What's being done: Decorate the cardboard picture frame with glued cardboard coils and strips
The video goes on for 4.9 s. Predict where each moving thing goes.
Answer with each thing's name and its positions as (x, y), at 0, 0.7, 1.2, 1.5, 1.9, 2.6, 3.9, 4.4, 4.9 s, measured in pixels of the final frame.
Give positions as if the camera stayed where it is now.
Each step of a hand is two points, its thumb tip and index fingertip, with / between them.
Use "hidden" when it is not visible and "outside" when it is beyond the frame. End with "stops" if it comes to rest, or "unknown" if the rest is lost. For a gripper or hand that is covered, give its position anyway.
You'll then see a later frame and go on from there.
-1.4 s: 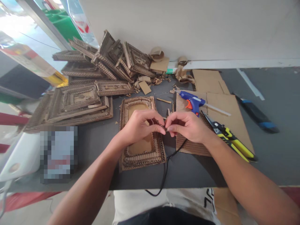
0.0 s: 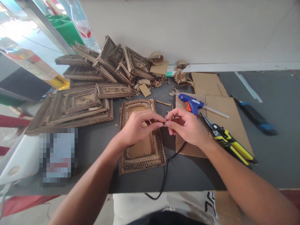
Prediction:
left hand: (164, 125)/(165, 123) (162, 121)/(163, 119) (164, 121)/(163, 121) (164, 122)/(161, 122) (166, 122)/(161, 121) (165, 122)/(162, 121) (169, 133)/(162, 127) (168, 135)/(168, 128) (169, 129)/(163, 124)
right hand: (164, 123)/(168, 121) (164, 123)/(165, 119) (163, 124)/(165, 121) (163, 124)/(163, 121) (165, 121)/(163, 120) (165, 122)/(164, 119) (165, 127)/(165, 128) (164, 127)/(168, 124) (164, 123)/(166, 124)

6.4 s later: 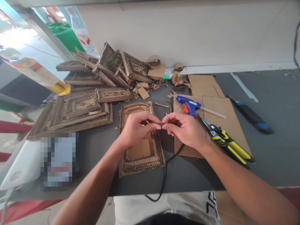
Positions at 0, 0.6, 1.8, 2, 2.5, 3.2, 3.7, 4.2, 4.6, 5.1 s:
left hand: (164, 128)/(161, 125) (167, 133)/(159, 128) (166, 128)/(160, 125) (166, 127)/(161, 124) (165, 128)/(160, 124) (166, 130)/(159, 125) (163, 127)/(160, 126) (161, 128)/(163, 126) (161, 124)/(165, 121) (161, 123)/(161, 120)
right hand: (160, 128)/(162, 125) (162, 129)/(162, 128) (163, 127)/(163, 126) (162, 127)/(164, 125) (162, 125)/(162, 121) (162, 125)/(162, 123) (160, 126)/(163, 124) (161, 126)/(162, 126) (162, 123)/(165, 124) (166, 118)/(164, 120)

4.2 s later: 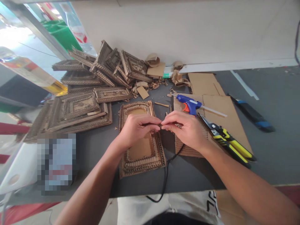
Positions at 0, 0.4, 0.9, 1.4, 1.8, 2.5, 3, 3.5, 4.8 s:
small cardboard strip coil: (160, 126) (163, 123) (163, 121) (149, 112) (131, 105) (132, 107) (138, 111) (130, 119) (133, 121)
blue hot glue gun: (189, 103) (189, 103) (189, 103) (189, 102) (189, 104) (192, 94) (180, 97) (169, 107) (139, 106)
left hand: (162, 128)/(163, 126) (162, 124)/(165, 121) (162, 123)/(161, 120) (151, 115)/(146, 111) (133, 107)/(128, 105) (136, 108)/(130, 108) (140, 112)/(136, 112) (130, 121)/(130, 121) (131, 122)/(132, 121)
right hand: (162, 126)/(162, 126) (162, 123)/(166, 124) (166, 118)/(165, 120) (185, 110)/(188, 112) (185, 109)/(193, 115) (187, 107)/(194, 110) (172, 112)/(180, 108) (165, 117)/(174, 115) (137, 114)/(141, 116)

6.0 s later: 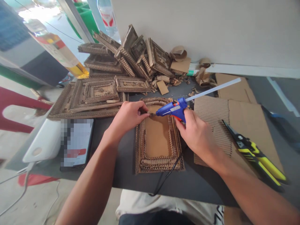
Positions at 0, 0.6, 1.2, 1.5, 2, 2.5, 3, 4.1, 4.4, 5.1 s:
small cardboard strip coil: (151, 114) (151, 114) (151, 114) (151, 114) (151, 114) (151, 114) (151, 114) (147, 105) stops
blue hot glue gun: (174, 109) (173, 109) (174, 108) (174, 108) (173, 107) (172, 107) (179, 106) (180, 107) (181, 106) (186, 99)
left hand: (147, 114)/(147, 113) (148, 114)/(147, 113) (148, 115)/(147, 113) (148, 115)/(148, 113) (148, 115)/(147, 112) (148, 115)/(147, 113) (148, 115)/(147, 113) (146, 107)/(147, 104) stops
right hand: (176, 118)/(181, 111) (178, 118)/(180, 111) (179, 117)/(180, 110) (180, 116)/(180, 109) (178, 116)/(180, 107) (177, 115)/(179, 109) (177, 116)/(185, 111) (177, 120)/(184, 113) (191, 116)/(184, 115) (192, 119)/(184, 111)

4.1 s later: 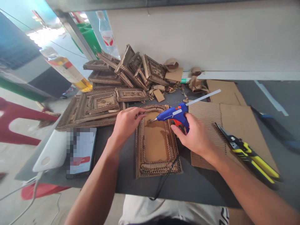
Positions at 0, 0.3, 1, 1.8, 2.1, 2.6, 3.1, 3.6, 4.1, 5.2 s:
small cardboard strip coil: (146, 113) (146, 113) (145, 113) (154, 118) (155, 118) (155, 119) (155, 118) stops
blue hot glue gun: (175, 113) (176, 112) (180, 106) (187, 109) (187, 110) (187, 110) (187, 110) (186, 110) stops
left hand: (145, 114)/(146, 112) (145, 114)/(145, 111) (145, 114)/(145, 111) (155, 121)/(153, 116) (157, 121)/(154, 118) (157, 122)/(154, 117) (158, 121)/(153, 116) stops
right hand: (173, 125)/(179, 118) (185, 121)/(179, 120) (186, 124)/(180, 117) (179, 121)/(190, 119) (181, 121)/(190, 122) (183, 121)/(190, 121) (182, 120)/(190, 120) (183, 121)/(189, 120) (184, 120)/(188, 118) (186, 120)/(189, 122)

